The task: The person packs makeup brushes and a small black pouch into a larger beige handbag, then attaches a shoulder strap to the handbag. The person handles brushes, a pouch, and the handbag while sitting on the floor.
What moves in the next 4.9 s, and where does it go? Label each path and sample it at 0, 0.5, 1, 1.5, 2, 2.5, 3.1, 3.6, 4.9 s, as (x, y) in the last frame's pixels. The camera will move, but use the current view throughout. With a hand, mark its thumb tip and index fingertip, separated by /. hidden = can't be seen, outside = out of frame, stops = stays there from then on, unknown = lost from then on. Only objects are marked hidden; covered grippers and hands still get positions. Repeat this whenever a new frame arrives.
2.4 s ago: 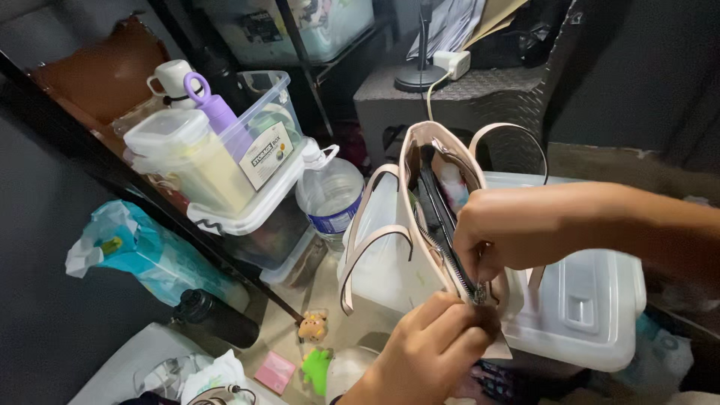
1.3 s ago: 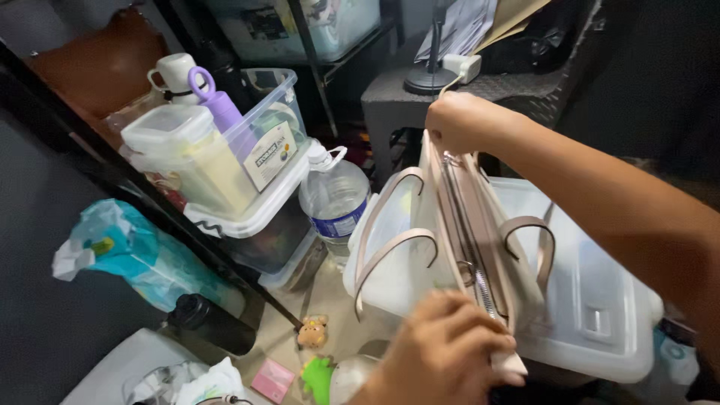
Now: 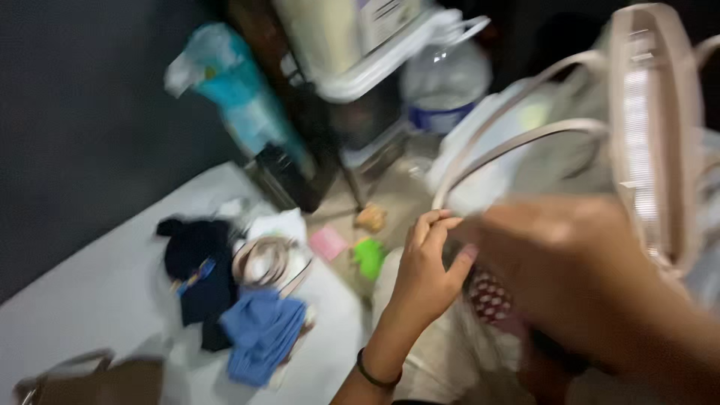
beige shoulder strap: (268, 263) (268, 263) (260, 247) (350, 255) (501, 335) outside outside outside hidden
left hand: (470, 251)/(457, 223) (325, 280)/(309, 266) (297, 261)/(287, 256) (315, 276)/(332, 251) (403, 292)/(439, 282) (489, 327)/(505, 334) (365, 138)/(385, 147) (560, 161)/(594, 201) (549, 129)/(555, 160)
right hand: (483, 271)/(469, 236) (362, 289)/(348, 254) (357, 290)/(354, 270) (399, 287)/(397, 268) (551, 365)/(541, 309) (610, 388)/(590, 348) outside outside outside

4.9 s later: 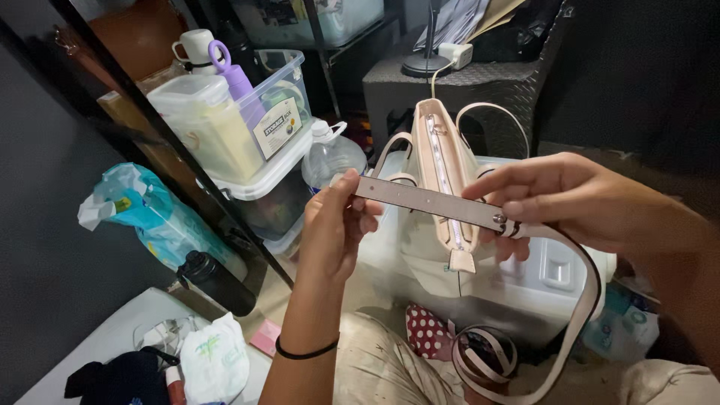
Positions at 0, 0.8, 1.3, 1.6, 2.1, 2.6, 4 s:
beige handbag: (443, 186) (443, 186) (443, 186) (452, 197) (449, 204) (459, 193) (435, 180)
beige shoulder strap: (587, 287) (553, 279) (546, 271) (543, 271) (558, 277) (560, 296) (465, 211)
left hand: (347, 172)/(361, 190) (440, 211)/(437, 183) (446, 201)/(445, 182) (452, 221)/(418, 196) (416, 196)/(421, 169) (406, 174)/(403, 163) (372, 183)/(370, 183)
right hand: (512, 205)/(469, 196) (498, 189)/(477, 181) (456, 166)/(459, 167) (454, 161)/(452, 156) (473, 201)/(452, 171) (453, 212)/(460, 197) (385, 121)/(387, 130)

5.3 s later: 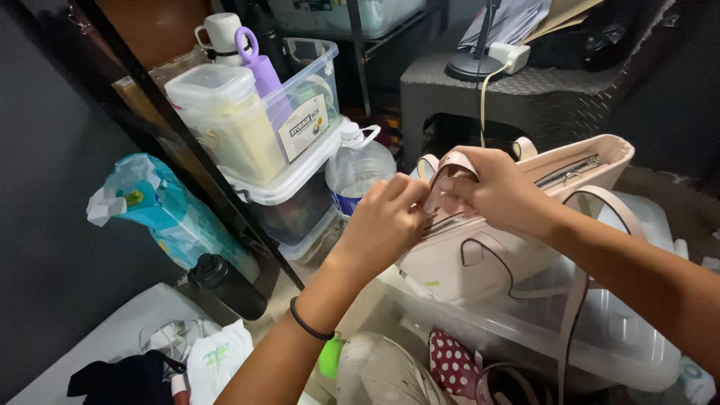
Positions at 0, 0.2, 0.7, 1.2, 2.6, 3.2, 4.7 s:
beige handbag: (501, 234) (499, 232) (490, 227) (490, 229) (491, 236) (486, 223) (485, 225)
beige shoulder strap: (574, 298) (552, 301) (544, 294) (535, 289) (544, 285) (540, 287) (511, 282)
left hand: (424, 220)/(419, 212) (418, 221)/(409, 218) (414, 214)/(401, 213) (419, 200)/(410, 178) (421, 181)/(415, 183) (425, 187)/(424, 177) (429, 168)/(427, 174)
right hand: (441, 183)/(438, 181) (437, 181)/(439, 177) (422, 178)/(428, 174) (436, 181)/(435, 176) (450, 210)/(452, 205) (548, 212)/(557, 214) (455, 142)/(459, 135)

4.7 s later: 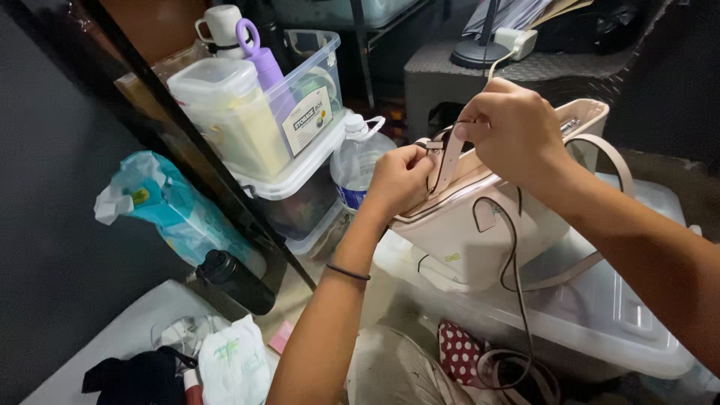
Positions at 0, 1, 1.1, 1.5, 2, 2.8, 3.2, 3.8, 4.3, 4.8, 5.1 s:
beige shoulder strap: (516, 270) (543, 278) (543, 274) (529, 275) (553, 280) (553, 279) (547, 278) (556, 270) (559, 268) (566, 265) (570, 261)
left hand: (432, 158)/(431, 164) (464, 169)/(467, 169) (462, 171)/(459, 177) (462, 177)/(460, 184) (463, 185)/(463, 179) (464, 188)/(463, 181) (464, 188)/(462, 180) (461, 185)/(463, 176) (473, 180)/(479, 161) (482, 174)/(484, 172) (480, 167)/(477, 183)
right hand: (458, 129)/(462, 123) (482, 170)/(482, 162) (483, 168)/(485, 165) (482, 165)/(488, 159) (475, 172)/(464, 160) (476, 186)/(477, 177) (474, 182)/(472, 173) (489, 180)/(468, 154) (477, 164)/(475, 157) (481, 163)/(501, 168) (482, 159)/(504, 166)

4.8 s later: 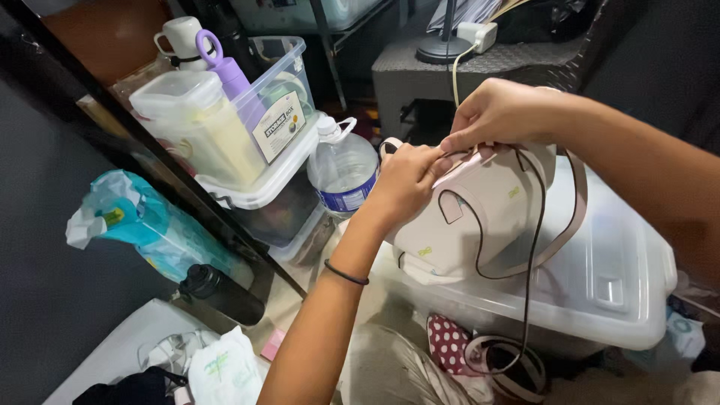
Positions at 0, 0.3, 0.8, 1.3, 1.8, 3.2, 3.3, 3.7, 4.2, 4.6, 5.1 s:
left hand: (449, 161)/(452, 158) (447, 154)/(446, 170) (452, 158)/(449, 152) (450, 148)/(448, 149) (453, 150)/(457, 139) (445, 161)/(447, 146) (444, 160)/(447, 145) (449, 161)/(452, 143) (447, 157)/(452, 146) (445, 158)/(445, 142) (430, 144)/(417, 138)
right hand: (446, 150)/(467, 153) (447, 146)/(469, 151) (450, 140)/(473, 146) (469, 135)/(471, 129) (468, 132)/(468, 122) (459, 154)/(460, 135) (457, 155)/(462, 136) (456, 156)/(463, 133) (458, 157)/(465, 135) (467, 167)/(458, 142) (443, 164)/(436, 143)

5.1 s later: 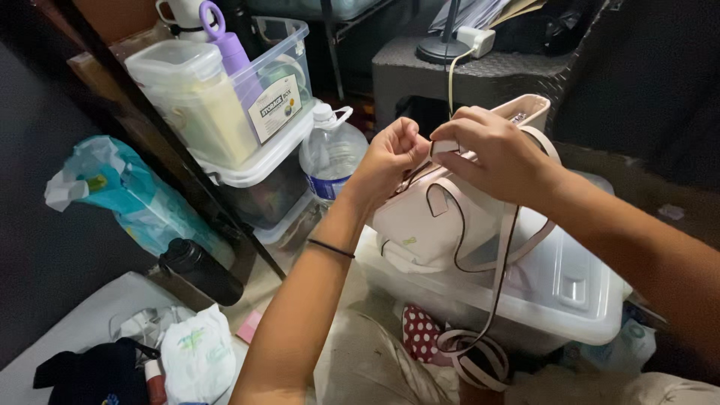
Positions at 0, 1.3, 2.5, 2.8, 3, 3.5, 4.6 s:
beige shoulder strap: (504, 247) (515, 221) (488, 221) (493, 221) (488, 223) (477, 226) (496, 228)
left hand: (427, 141)/(415, 135) (432, 139)/(438, 152) (434, 134)/(441, 138) (425, 124)/(448, 124) (429, 126)/(443, 129) (423, 122)/(448, 130) (426, 159)/(429, 137)
right hand: (439, 161)/(434, 140) (459, 133)/(456, 125) (442, 128)/(441, 120) (441, 126)/(436, 118) (439, 121)/(438, 118) (440, 120)/(434, 116) (437, 142)/(430, 133)

